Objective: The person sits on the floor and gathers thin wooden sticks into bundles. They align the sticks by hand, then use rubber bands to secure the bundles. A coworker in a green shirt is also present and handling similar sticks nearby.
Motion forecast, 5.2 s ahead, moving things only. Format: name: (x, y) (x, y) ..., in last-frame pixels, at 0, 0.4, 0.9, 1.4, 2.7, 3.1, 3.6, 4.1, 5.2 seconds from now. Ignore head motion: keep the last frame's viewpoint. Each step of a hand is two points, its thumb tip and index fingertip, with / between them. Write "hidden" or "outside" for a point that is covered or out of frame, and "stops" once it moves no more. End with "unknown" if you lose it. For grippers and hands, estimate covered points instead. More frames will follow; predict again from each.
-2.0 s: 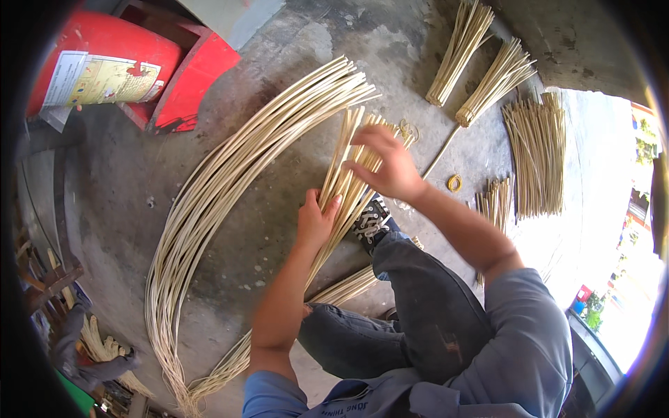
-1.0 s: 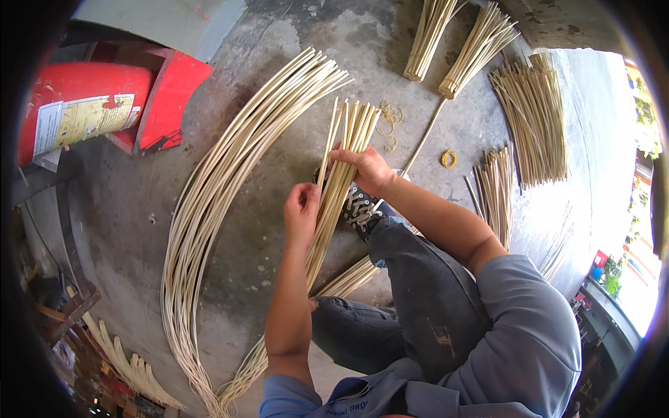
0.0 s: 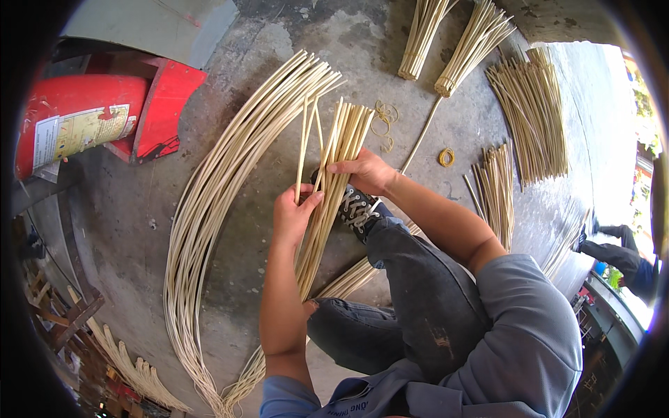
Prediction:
bundle of long thin rattan sticks: (317, 246) (317, 246) (315, 246) (264, 338) (278, 340) (317, 248) stops
bunch of long thin rattan sticks: (298, 204) (299, 210) (300, 209) (301, 172) (322, 168) (312, 179) (297, 243) (304, 240) (297, 244)
left hand: (321, 193)/(315, 190) (312, 186)/(312, 191) (315, 186)/(312, 190) (315, 179)/(306, 188) (333, 184)/(323, 179) (327, 193)/(324, 198) (322, 188)/(311, 185) (324, 186)/(317, 189) (314, 184)/(309, 185)

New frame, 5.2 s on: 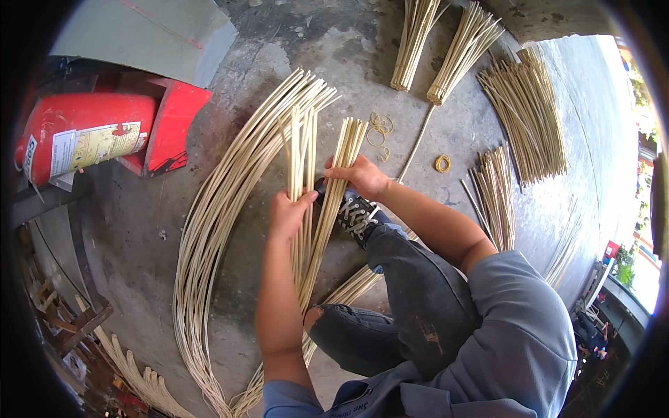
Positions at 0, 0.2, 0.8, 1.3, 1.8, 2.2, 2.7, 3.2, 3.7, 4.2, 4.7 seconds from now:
left hand: (313, 192)/(309, 193) (310, 189)/(305, 190) (320, 190)/(315, 187) (326, 190)/(316, 184) (313, 186)/(302, 181) (328, 189)/(320, 184) (305, 183)/(300, 177) (317, 185)/(309, 181) (324, 188)/(317, 186) (324, 190)/(318, 185) (326, 189)/(325, 178)

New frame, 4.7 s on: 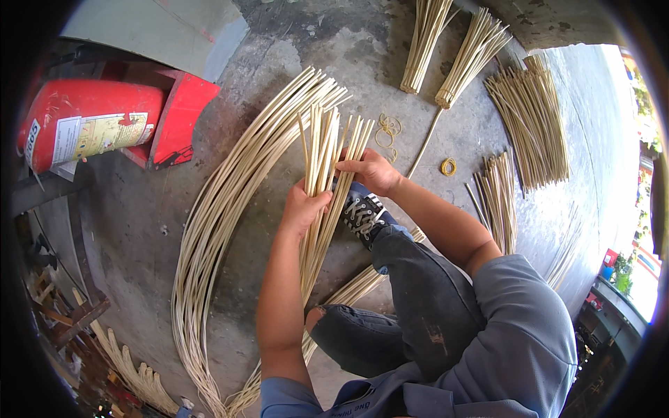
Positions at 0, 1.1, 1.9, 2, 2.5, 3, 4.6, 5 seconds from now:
bundle of long thin rattan sticks: (319, 253) (313, 283) (284, 268) (294, 274) (294, 242) (270, 286) (315, 253) (315, 253)
bunch of long thin rattan sticks: (308, 249) (269, 371) (230, 333) (225, 332) (245, 305) (252, 305) (252, 291) (249, 273)
left hand: (330, 193)/(330, 182) (287, 188)/(275, 176) (271, 171)/(262, 157) (287, 176)/(275, 167) (289, 167)/(278, 158) (296, 150)/(288, 143) (309, 160)/(296, 154) (312, 133)/(300, 130)
right hand: (339, 165)/(329, 157) (351, 143)/(353, 156) (321, 140)/(317, 153) (301, 170)/(292, 178) (326, 151)/(322, 166) (336, 133)/(331, 145) (325, 158)/(326, 170) (294, 119)/(294, 141)

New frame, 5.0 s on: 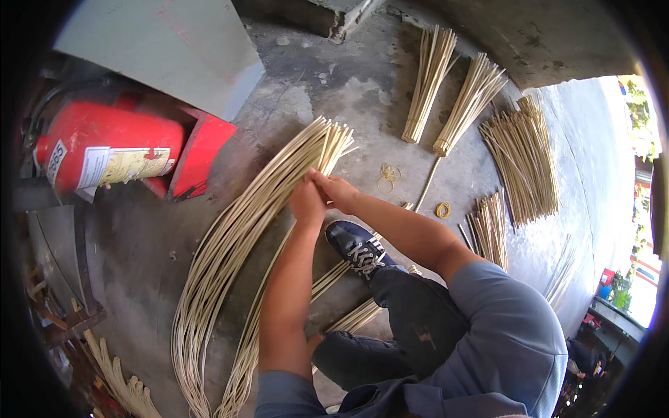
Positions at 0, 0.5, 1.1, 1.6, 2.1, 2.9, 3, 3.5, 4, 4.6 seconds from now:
bunch of long thin rattan sticks: (257, 303) (300, 224) (283, 258) (277, 259) (270, 257) stops
left hand: (324, 179)/(312, 176) (304, 193)/(284, 177) (286, 197)/(261, 182) (258, 207)/(242, 197) (337, 218)/(333, 204) (365, 221)/(361, 211) (365, 224)/(357, 213) (362, 261)/(355, 255) (354, 414)/(347, 400) outside
right hand: (309, 167)/(307, 185) (298, 174)/(306, 197) (407, 201)/(410, 200) (394, 198)/(394, 197) (357, 217)/(359, 212) (368, 221)/(370, 220) (373, 214)/(373, 214) (391, 164)/(393, 154) (413, 252)/(421, 219) (84, 213)/(130, 196)

